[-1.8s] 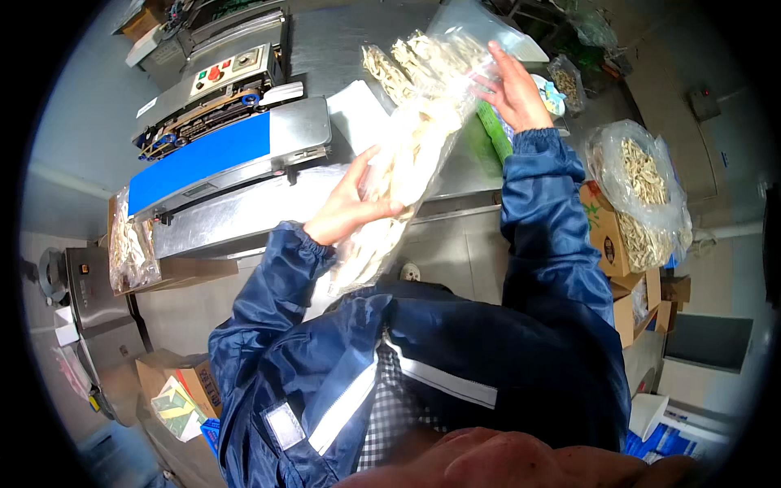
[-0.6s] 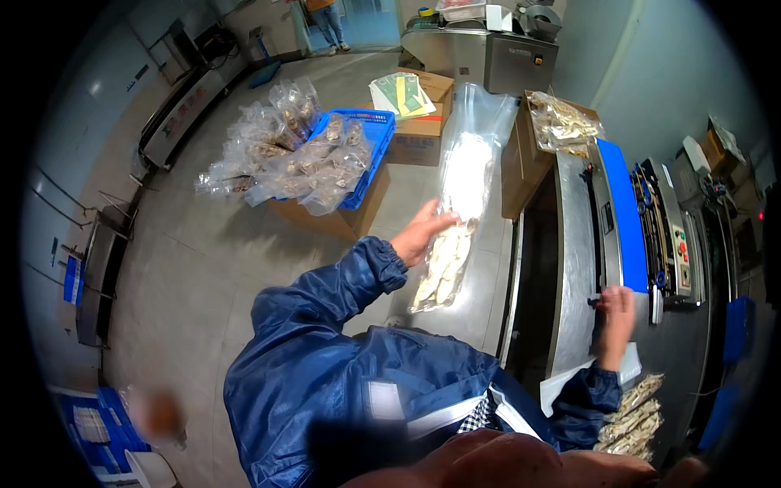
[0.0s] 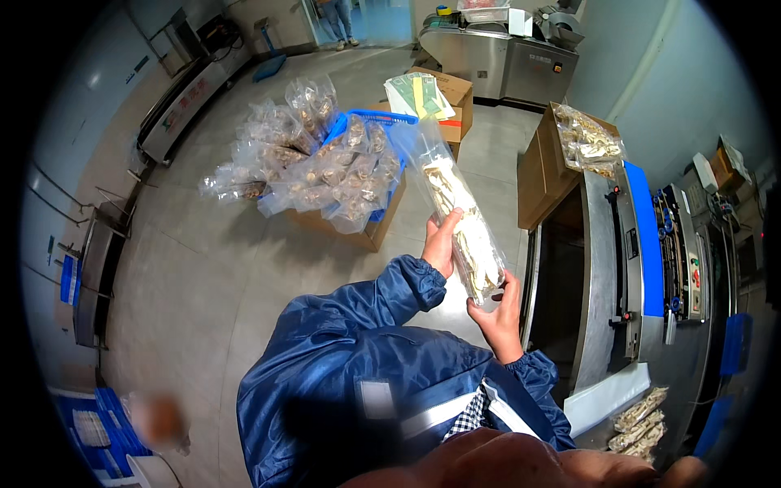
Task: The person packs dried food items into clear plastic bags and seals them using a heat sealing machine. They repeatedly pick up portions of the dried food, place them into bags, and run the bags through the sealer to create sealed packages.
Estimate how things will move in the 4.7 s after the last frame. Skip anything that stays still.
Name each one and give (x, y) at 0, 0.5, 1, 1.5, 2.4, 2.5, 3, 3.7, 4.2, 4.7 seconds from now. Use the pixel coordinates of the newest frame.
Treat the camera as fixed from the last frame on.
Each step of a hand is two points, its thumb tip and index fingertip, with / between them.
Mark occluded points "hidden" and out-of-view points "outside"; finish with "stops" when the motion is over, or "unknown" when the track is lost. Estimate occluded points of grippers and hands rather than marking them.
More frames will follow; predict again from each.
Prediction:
clear bag filled with dried mushroom slices: (459, 220) (451, 215) (446, 220) (451, 218) (451, 218) (451, 217) (469, 205) (505, 211) (484, 217) (473, 223)
left hand: (457, 211)/(458, 209) (446, 208)/(448, 208) (437, 199)/(437, 205) (456, 219)/(463, 220) (453, 218)/(461, 219) (454, 218)/(462, 220) (456, 192)/(472, 196) (500, 216)/(504, 205) (475, 195)/(475, 186) (459, 188)/(461, 186)
right hand: (472, 301)/(503, 269) (459, 292)/(493, 263) (457, 297)/(484, 271) (459, 285)/(492, 260) (458, 286)/(491, 261) (457, 288)/(491, 262) (470, 285)/(499, 263) (490, 301)/(528, 278) (476, 311)/(508, 288) (468, 322)/(501, 292)

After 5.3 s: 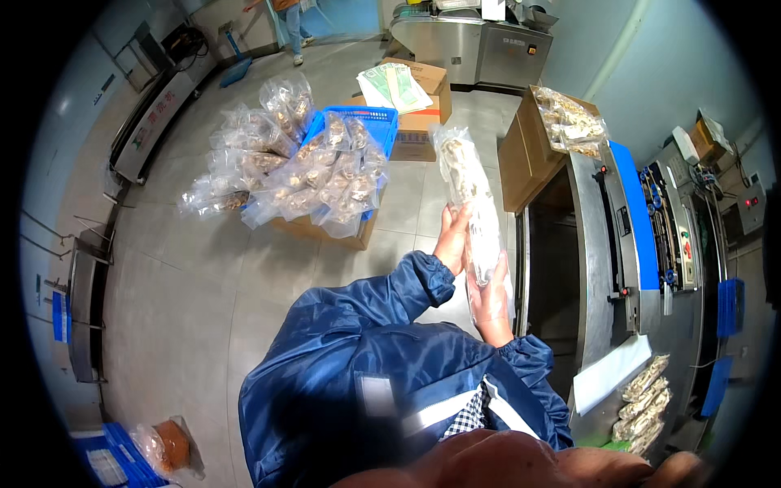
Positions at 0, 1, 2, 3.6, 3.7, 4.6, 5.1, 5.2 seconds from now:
clear bag filled with dried mushroom slices: (473, 207) (419, 220) (389, 230) (615, 208) (616, 210) (642, 411) (600, 425) (597, 426)
left hand: (467, 204)/(468, 200) (401, 197)/(414, 196) (369, 207)/(369, 209) (643, 193)/(631, 194) (645, 194)/(634, 195) (662, 348)/(660, 359) (614, 386)/(611, 395) (609, 386)/(605, 395)
right hand: (469, 276)/(503, 249) (430, 285)/(448, 242) (429, 297)/(433, 250) (562, 473)/(560, 480) (561, 471)/(558, 477) (609, 476)/(611, 480) (580, 466)/(594, 464) (577, 466)/(594, 464)

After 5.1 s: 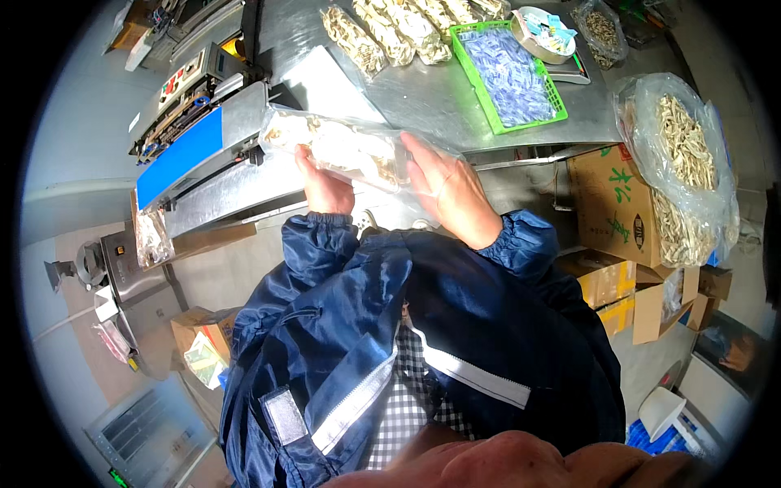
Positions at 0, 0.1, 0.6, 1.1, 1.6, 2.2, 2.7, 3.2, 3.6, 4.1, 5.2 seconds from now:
clear bag filled with dried mushroom slices: (348, 149) (351, 152) (334, 164) (303, 125) (247, 158) (244, 159) (268, 157) (266, 159) (258, 162) (238, 169) (178, 192)
left hand: (295, 147)/(323, 126) (298, 154)/(325, 135) (289, 165)/(314, 143) (253, 173)/(273, 147) (207, 183)/(210, 165) (218, 125)/(224, 124) (235, 99)/(244, 96) (234, 97)/(240, 96) (227, 104)/(231, 104) (207, 114)/(210, 116) (142, 219)/(148, 216)
right hand: (415, 166)/(410, 135) (415, 172)/(408, 137) (406, 192)/(387, 153) (350, 146)/(364, 106) (242, 126)/(240, 107) (252, 100)/(253, 104) (272, 78)/(270, 85) (267, 76)/(265, 81) (252, 82)/(252, 89) (237, 92)/(236, 99) (260, 165)/(262, 170)

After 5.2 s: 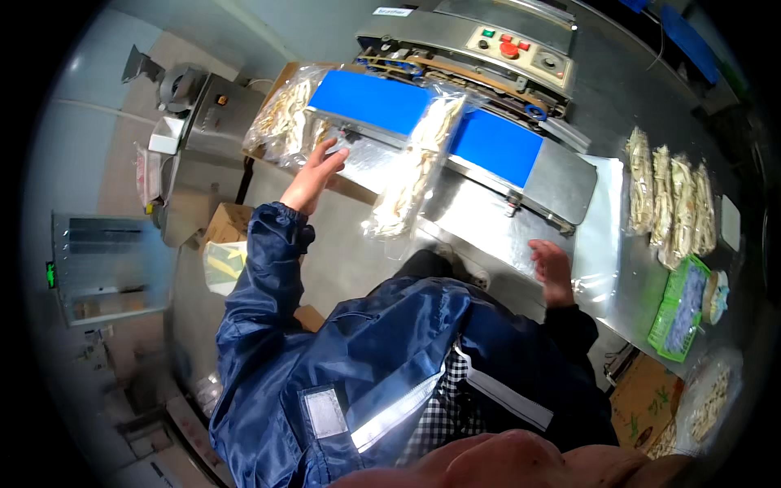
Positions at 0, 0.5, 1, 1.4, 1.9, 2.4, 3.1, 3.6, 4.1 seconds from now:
clear bag filled with dried mushroom slices: (417, 165) (397, 160) (373, 155) (357, 147) (343, 139) (325, 133) (281, 107) (329, 113) (303, 126)
left hand: (346, 149)/(338, 140) (363, 158)/(375, 159) (349, 157)/(364, 151) (345, 162)/(353, 150) (331, 159)/(341, 147) (316, 153)/(329, 143) (283, 129)/(284, 118) (329, 148)/(322, 126) (284, 105)/(272, 95)
right hand: (537, 244)/(528, 244) (478, 259)/(471, 259) (438, 250)/(432, 251) (430, 245)/(425, 245) (418, 228)/(411, 229) (406, 212)/(400, 214) (403, 199)/(398, 202) (414, 208)/(411, 208) (571, 315)/(566, 320)

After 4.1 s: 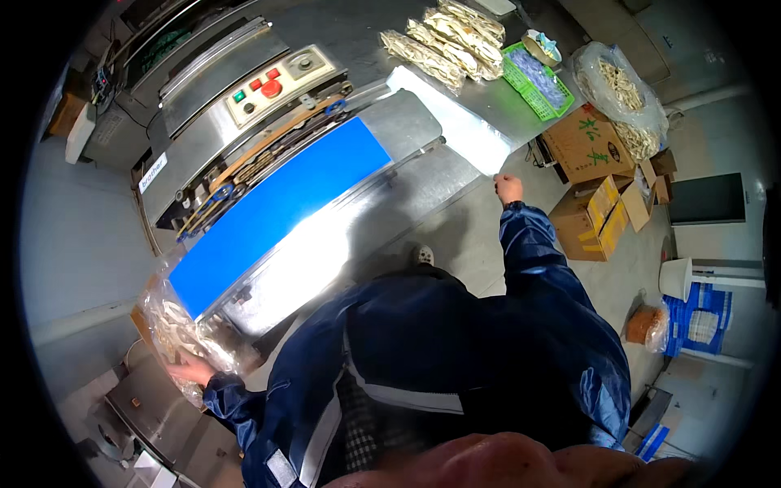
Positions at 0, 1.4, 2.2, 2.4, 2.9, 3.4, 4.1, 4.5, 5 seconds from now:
empty clear plastic bag: (458, 122) (469, 110) (463, 123) (467, 132) (501, 137) (440, 123) (440, 109) (433, 123) (432, 126)
clear tray of dried mushroom slices: (422, 60) (422, 60) (422, 60) (422, 60) (422, 60) (422, 60) (422, 60) (415, 60) (438, 75)
left hand: (174, 349)/(158, 356) (494, 152)/(482, 145) (497, 175)/(494, 159) (507, 186)/(505, 173) (517, 199)/(516, 185) (463, 173)/(459, 168) (462, 139)/(450, 129) (451, 168)/(437, 153) (451, 179)/(439, 158)
right hand: (486, 177)/(487, 183) (491, 150)/(496, 153) (509, 171)/(499, 164) (508, 190)/(496, 178) (505, 124)/(492, 112) (442, 143)/(432, 133) (468, 144)/(445, 127) (428, 78)/(422, 56) (458, 73)/(446, 57)

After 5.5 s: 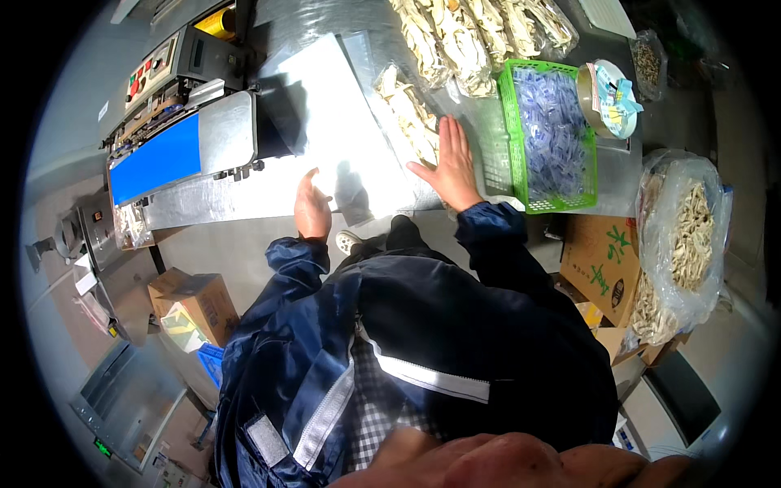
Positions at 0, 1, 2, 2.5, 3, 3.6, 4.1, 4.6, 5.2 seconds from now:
clear tray of dried mushroom slices: (410, 118) (423, 178) (403, 245) (411, 232) (424, 230) (428, 224) (426, 218) (415, 222) (403, 206)
left hand: (318, 196)/(316, 172) (316, 191)/(306, 182) (337, 211)/(330, 195) (359, 203)/(358, 188) (378, 198)/(373, 188) (372, 202)/(353, 186) (376, 203)/(363, 190) (352, 179)/(344, 173) (369, 185)/(346, 170)
right hand: (417, 160)/(445, 120) (428, 212)/(430, 160) (399, 271)/(406, 231) (415, 260)/(421, 222) (422, 242)/(430, 203) (421, 234)/(428, 196) (422, 227)/(423, 194) (411, 239)/(415, 198) (401, 240)/(411, 194)

